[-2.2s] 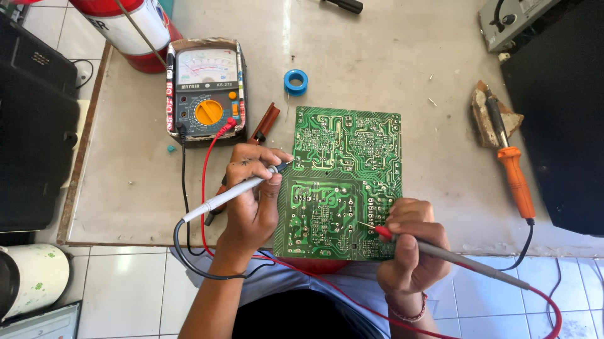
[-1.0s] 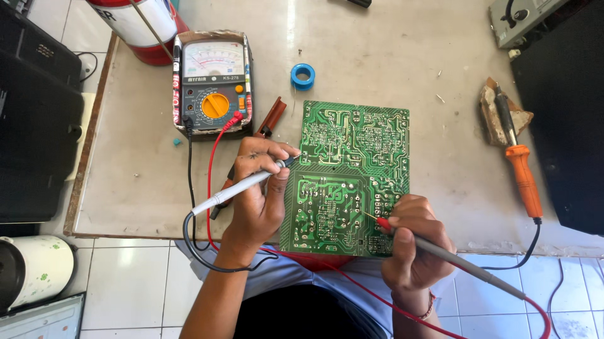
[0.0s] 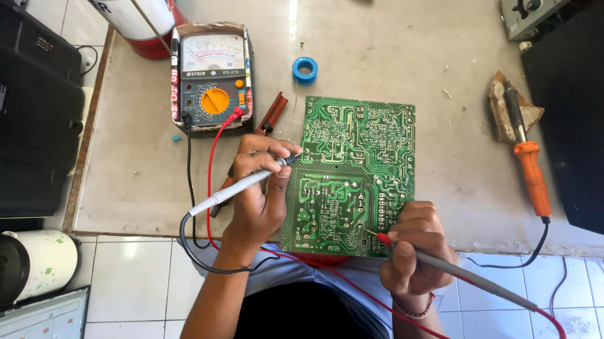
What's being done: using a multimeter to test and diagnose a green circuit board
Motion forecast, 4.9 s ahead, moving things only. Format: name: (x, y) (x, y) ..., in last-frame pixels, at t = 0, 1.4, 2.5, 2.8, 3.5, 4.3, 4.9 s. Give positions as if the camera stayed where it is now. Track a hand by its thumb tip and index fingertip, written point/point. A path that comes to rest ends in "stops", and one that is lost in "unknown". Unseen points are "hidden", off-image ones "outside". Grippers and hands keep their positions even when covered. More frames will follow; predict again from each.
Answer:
grey test probe with red tip and red lead: (451, 269) (412, 158) (390, 164) (396, 162) (394, 162) (398, 165) (403, 163)
right hand: (406, 242)/(398, 241) (379, 153)/(353, 147) (355, 156)/(347, 150) (361, 153)/(352, 146) (359, 153)/(353, 147) (361, 155)/(353, 154) (364, 154)/(355, 151)

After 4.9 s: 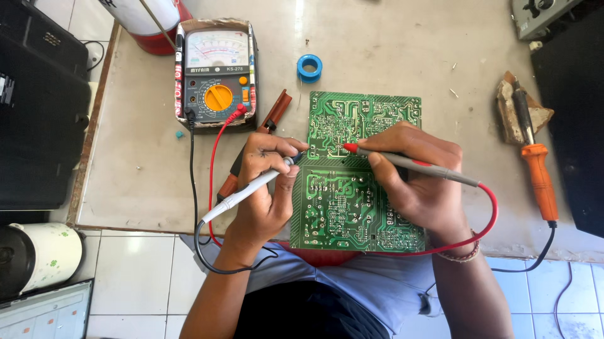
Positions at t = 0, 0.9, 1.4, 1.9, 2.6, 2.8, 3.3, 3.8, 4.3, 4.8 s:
grey test probe with red tip and red lead: (408, 164) (413, 161) (411, 162) (411, 163) (390, 168) (390, 168) (390, 168) (409, 162) (421, 148) (375, 166)
right hand: (369, 154)/(360, 151) (372, 151)/(366, 155) (369, 152)/(364, 155) (368, 152)/(364, 155) (353, 164)/(345, 152) (353, 161)/(345, 152) (354, 162)/(344, 153) (369, 155)/(360, 144) (395, 131)/(382, 121) (365, 162)/(348, 144)

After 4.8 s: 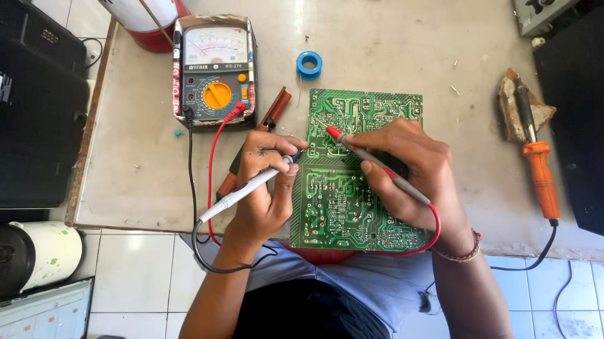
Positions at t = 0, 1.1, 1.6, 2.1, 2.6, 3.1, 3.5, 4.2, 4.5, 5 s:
grey test probe with red tip and red lead: (376, 164) (388, 174) (386, 173) (431, 156) (429, 160) (445, 170) (445, 172) (479, 209) (458, 214) (437, 216)
light grey test probe with black tip and black lead: (249, 187) (249, 187) (249, 188) (249, 186) (244, 200) (241, 205) (244, 203) (245, 205) (244, 209) (244, 210)
left hand: (290, 164)/(284, 166) (290, 164)/(284, 167) (290, 164)/(284, 167) (290, 164)/(284, 167) (284, 179)/(273, 177) (291, 200)/(282, 192) (293, 197)/(285, 189) stops
right hand: (365, 160)/(348, 142) (375, 163)/(361, 163) (373, 166)/(359, 161) (407, 134)/(410, 129) (402, 135)/(412, 130) (409, 144)/(417, 146) (408, 151)/(415, 152) (422, 200)/(426, 191) (408, 197)/(405, 194) (376, 195)/(386, 194)

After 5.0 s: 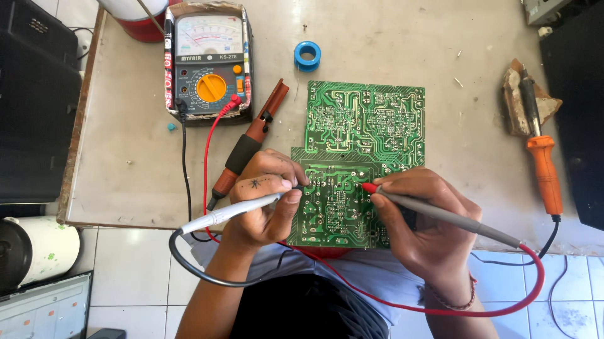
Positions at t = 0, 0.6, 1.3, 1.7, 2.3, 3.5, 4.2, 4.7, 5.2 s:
grey test probe with red tip and red lead: (439, 214) (440, 215) (455, 218) (457, 215) (452, 214) (450, 220) (459, 218) stops
right hand: (376, 191)/(387, 191) (378, 186)/(387, 189) (387, 187)/(397, 190) (392, 184)/(405, 189) (389, 184)/(401, 189) (385, 194)/(396, 197) (388, 195)/(398, 199) (386, 200)/(398, 207) (385, 200)/(398, 207)

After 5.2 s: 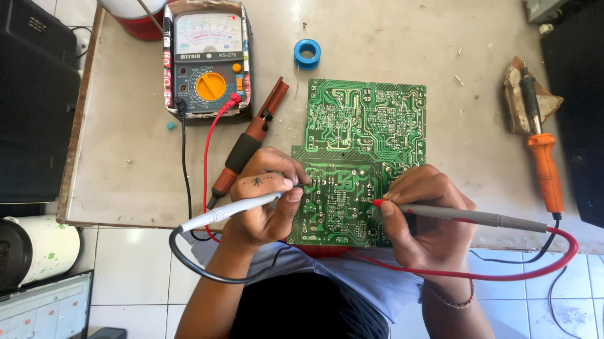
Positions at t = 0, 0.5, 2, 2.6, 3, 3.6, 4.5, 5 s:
grey test probe with red tip and red lead: (457, 215) (458, 217) (449, 224) (411, 222) (463, 144) (444, 130) (420, 107) (420, 107)
light grey test probe with black tip and black lead: (240, 206) (242, 206) (270, 199) (379, 197) (444, 106) (436, 115) (438, 94) (438, 94)
analog multimeter with orange dial: (209, 60) (209, 60) (209, 60) (209, 60) (209, 60) (214, 62) (225, 50) outside
left hand: (293, 192)/(286, 186) (295, 193)/(288, 187) (304, 186)/(307, 147) (346, 170)/(365, 127) (174, 76)/(145, 52) (194, 84)/(182, 96) (191, 109)/(138, 41) (257, 182)/(241, 127)
right hand: (386, 199)/(399, 206) (387, 202)/(401, 209) (419, 193)/(406, 194) (375, 185)/(367, 172) (457, 118)/(457, 103) (456, 111)/(442, 97) (255, 86)/(268, 45) (300, 10)/outside

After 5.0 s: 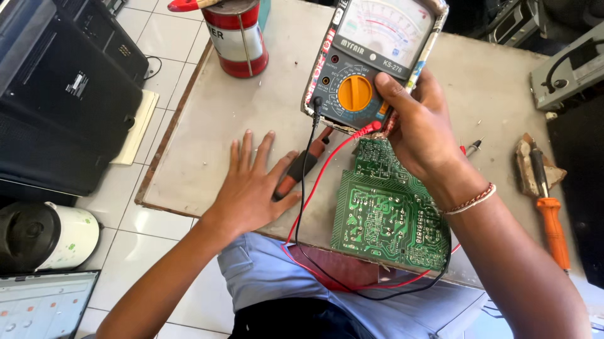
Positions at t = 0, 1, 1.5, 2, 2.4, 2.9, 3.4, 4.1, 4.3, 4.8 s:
analog multimeter with orange dial: (372, 61) (325, 70) (276, 85) (276, 94) (282, 89) (291, 96) (310, 108) (314, 133) (312, 142) (315, 150)
red and white thinner can: (237, 38) (230, 36) (258, 21) (264, 30) (272, 23) (286, 35) (304, 44) (310, 66) (308, 72) (312, 81)
left hand: (303, 201)/(299, 154) (257, 62)/(207, 12) (275, 75)/(259, 41) (261, 87)/(251, 50) (268, 82)/(241, 30) (278, 86)/(263, 40) (303, 87)/(279, 42) (303, 103)/(292, 69) (301, 110)/(292, 77) (299, 118)/(293, 85)
right hand: (380, 78)/(383, 63) (333, 92)/(356, 43) (289, 100)/(298, 61) (294, 110)/(299, 70) (298, 105)/(303, 54) (309, 109)/(320, 74) (326, 94)/(334, 62) (330, 116)/(333, 86) (329, 124)/(329, 90) (340, 137)/(356, 97)

